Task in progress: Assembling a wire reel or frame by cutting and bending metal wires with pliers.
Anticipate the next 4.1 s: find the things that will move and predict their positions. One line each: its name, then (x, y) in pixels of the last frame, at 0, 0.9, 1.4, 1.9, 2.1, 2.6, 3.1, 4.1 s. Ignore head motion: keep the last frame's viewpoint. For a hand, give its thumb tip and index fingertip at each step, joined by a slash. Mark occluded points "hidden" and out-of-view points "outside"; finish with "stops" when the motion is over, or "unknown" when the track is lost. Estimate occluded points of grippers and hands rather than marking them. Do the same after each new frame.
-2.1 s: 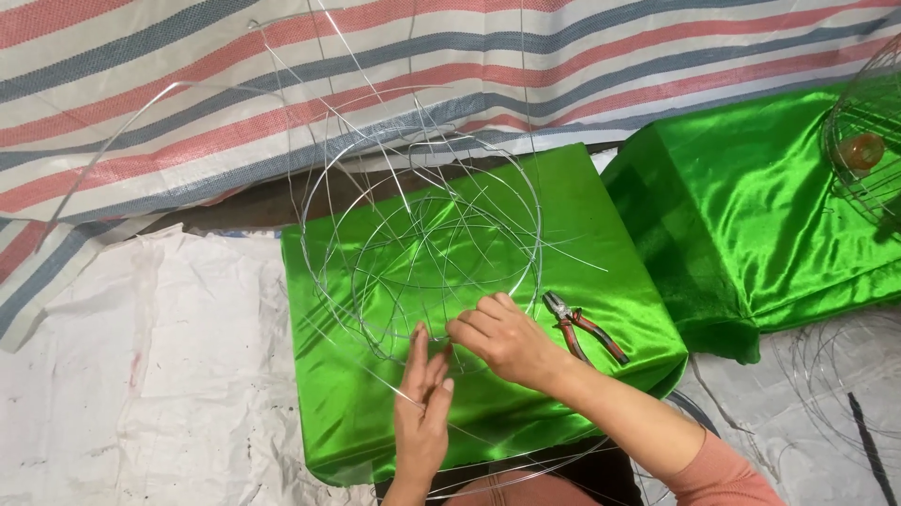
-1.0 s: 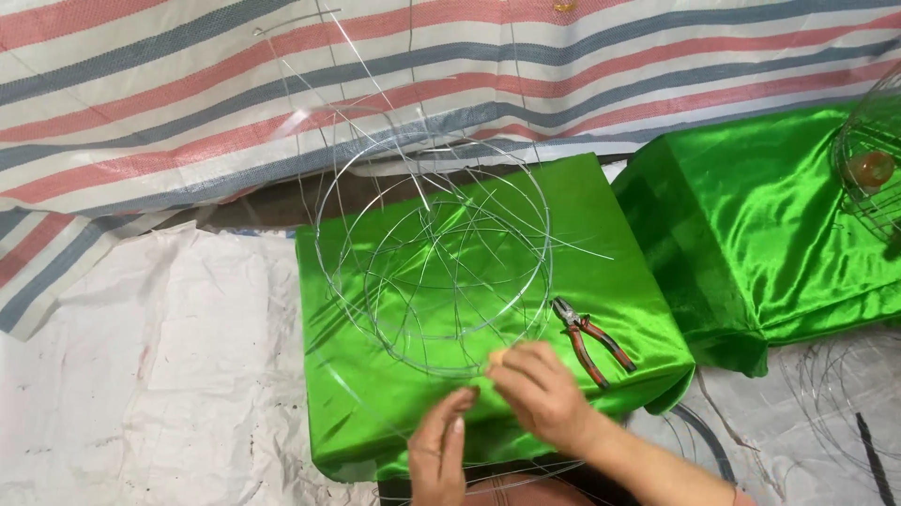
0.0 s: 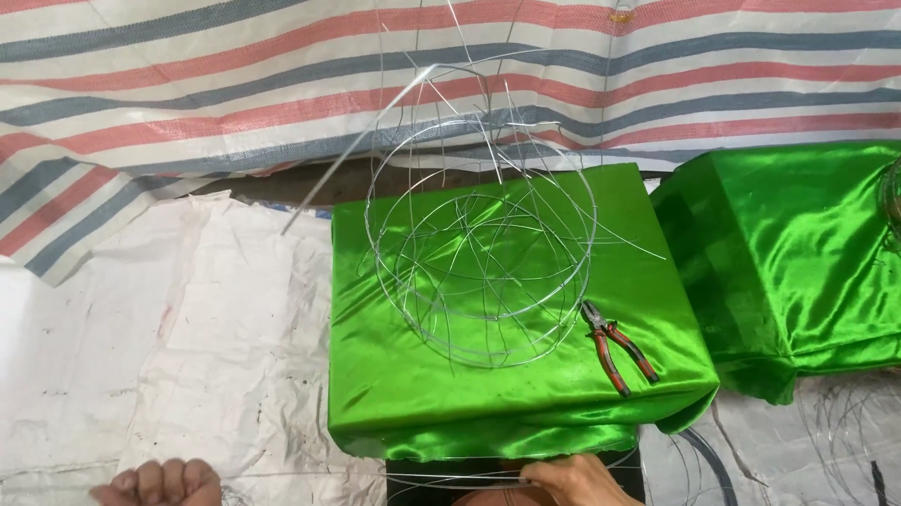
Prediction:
long thin silver wire strand: (352, 474) (383, 423) (367, 414) (443, 258) (569, 227) (662, 152) (673, 141) (490, 348)
left hand: (99, 478)/(138, 477) (113, 364)/(141, 359) (61, 385)/(95, 407) (94, 294)/(143, 252) (377, 291)/(354, 247) (455, 306)/(480, 305) (442, 339)/(439, 325) (458, 352)/(456, 341)
right hand: (518, 501)/(525, 491) (600, 488)/(593, 451) (623, 482)/(619, 433) (716, 425)/(697, 404) (756, 409)/(743, 399) (790, 440)/(777, 426) (682, 441)/(667, 432) (496, 356)/(478, 352)

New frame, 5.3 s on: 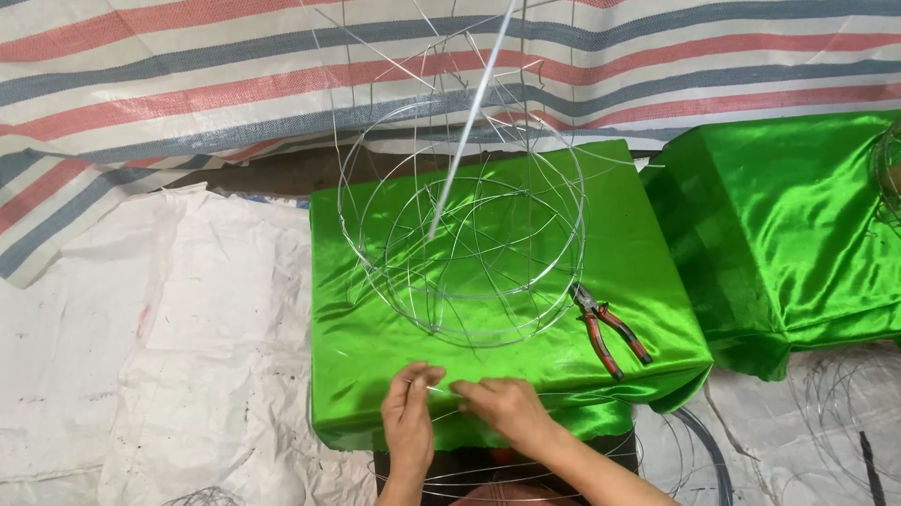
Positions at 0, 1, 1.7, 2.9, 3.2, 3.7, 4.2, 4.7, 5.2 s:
long thin silver wire strand: (436, 389) (331, 373) (317, 380) (182, 445) (178, 428) (287, 332) (336, 272) (288, 313) (287, 418)
left hand: (421, 381)/(426, 365) (248, 398)/(254, 371) (238, 372)/(257, 353) (127, 443)/(168, 422) (155, 423)/(204, 419) (299, 331)/(329, 326) (346, 279)/(370, 256) (300, 307)/(330, 291) (182, 377)/(209, 350)
right hand: (466, 398)/(456, 387) (552, 403)/(536, 390) (563, 430)/(552, 414) (455, 494)/(443, 470) (527, 311)/(521, 287) (540, 189)/(556, 154) (515, 199)/(506, 157) (508, 207)/(538, 152) (466, 489)/(453, 475)

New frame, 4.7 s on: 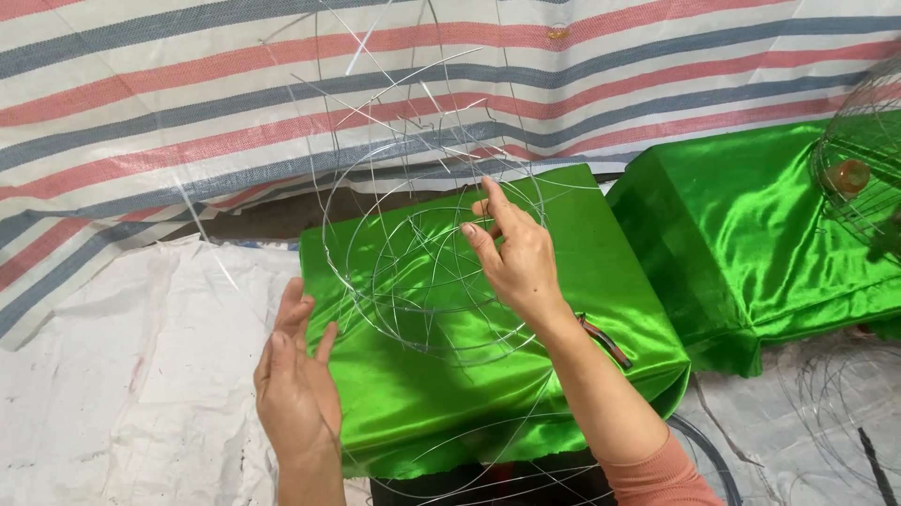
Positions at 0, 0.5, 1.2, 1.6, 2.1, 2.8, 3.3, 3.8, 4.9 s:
long thin silver wire strand: (268, 337) (268, 435) (356, 332) (431, 345) (382, 366) (368, 382) (382, 372) (478, 303) (489, 310)
left hand: (279, 331)/(306, 315) (167, 393)/(192, 368) (416, 307)/(424, 265) (422, 302)/(428, 260) (382, 327)/(399, 293) (303, 424)/(267, 330) (460, 348)/(459, 307) (481, 309)/(475, 310) (487, 320)/(475, 320)
right hand: (468, 227)/(490, 177) (451, 501)/(439, 489) (499, 282)/(499, 254) (464, 268)/(447, 263) (509, 306)/(506, 266) (534, 420)/(515, 407) (527, 338)/(520, 324) (505, 288)/(496, 289) (506, 298)/(498, 296)

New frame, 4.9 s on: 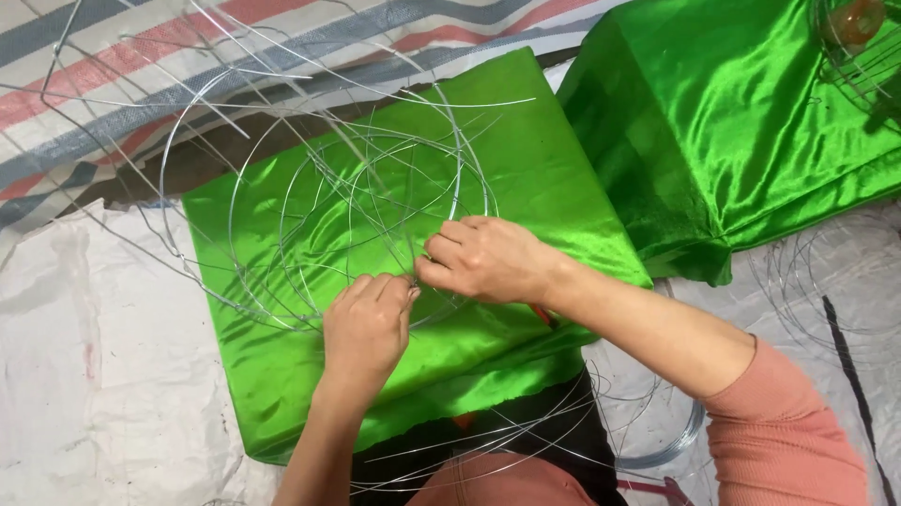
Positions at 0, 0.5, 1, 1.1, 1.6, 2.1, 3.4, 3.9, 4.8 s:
long thin silver wire strand: (417, 281) (308, 438) (250, 353) (260, 447) (137, 449) (97, 292) (228, 357) (221, 380) (213, 305)
left hand: (416, 294)/(405, 291) (334, 425)/(334, 373) (332, 397)/(339, 349) (336, 406)/(342, 355) (98, 504)/(130, 422) (138, 289)/(170, 276) (339, 320)/(356, 311) (337, 319)/(350, 311) (366, 309)/(371, 305)
right hand: (433, 265)/(425, 262) (408, 466)/(393, 453) (509, 390)/(491, 412) (501, 403)/(485, 425) (326, 346)/(291, 351) (328, 281)/(296, 256) (403, 326)/(392, 310) (426, 354)/(413, 336) (549, 390)/(540, 373)

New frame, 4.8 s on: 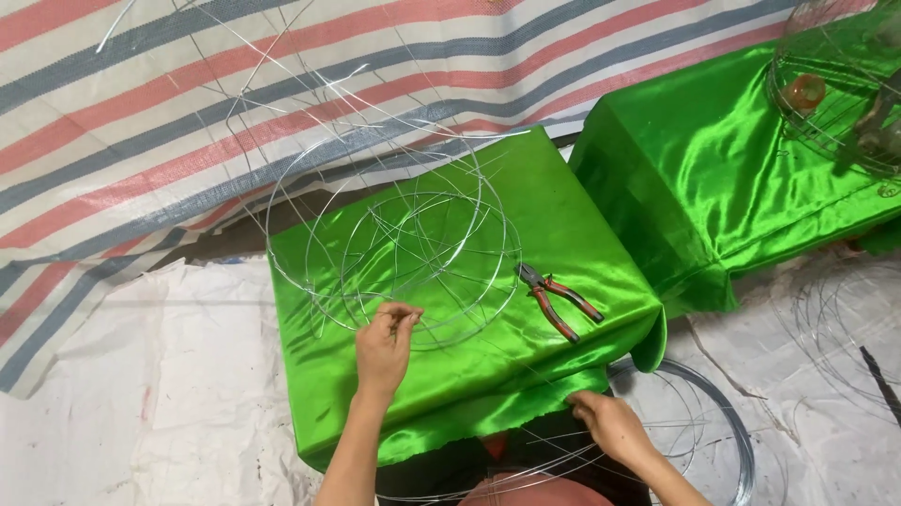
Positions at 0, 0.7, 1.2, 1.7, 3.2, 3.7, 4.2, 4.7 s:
long thin silver wire strand: (296, 302) (313, 295) (301, 307) (394, 311) (437, 329) (442, 332) (446, 338) (439, 329)
left hand: (411, 315)/(415, 312) (402, 302)/(404, 298) (400, 302)/(401, 299) (424, 319)/(423, 316) (446, 330)/(447, 326) (451, 335)/(446, 337) (451, 334)/(451, 337) (449, 329)/(460, 320)
right hand: (576, 414)/(567, 399) (568, 418)/(576, 401) (557, 410)/(555, 407) (629, 375)/(623, 380) (461, 344)/(455, 349) (454, 347)/(446, 341) (461, 349)/(451, 344) (466, 347)/(459, 345)

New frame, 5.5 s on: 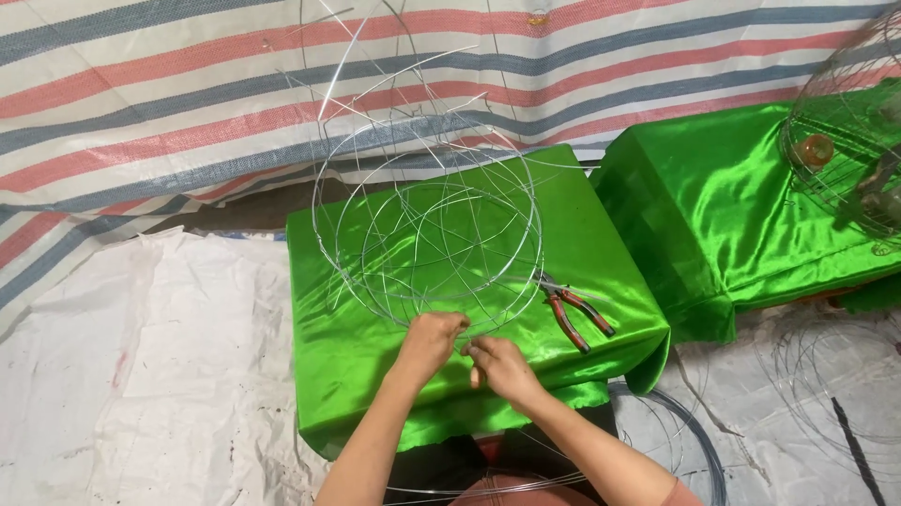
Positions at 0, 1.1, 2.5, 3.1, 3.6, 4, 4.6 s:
long thin silver wire strand: (462, 337) (600, 298) (464, 322) (469, 325) (496, 273) (498, 262) (455, 278)
left hand: (464, 325)/(467, 332) (474, 308)/(478, 317) (437, 327)/(468, 322) (470, 319)/(484, 311) (476, 324)/(481, 310) (466, 314)/(474, 315) (479, 309)/(486, 327)
right hand: (472, 352)/(461, 351) (502, 311)/(501, 314) (478, 316)/(474, 322) (474, 317)/(469, 319) (473, 300)/(474, 304) (466, 299)/(464, 301) (459, 282)/(456, 285)

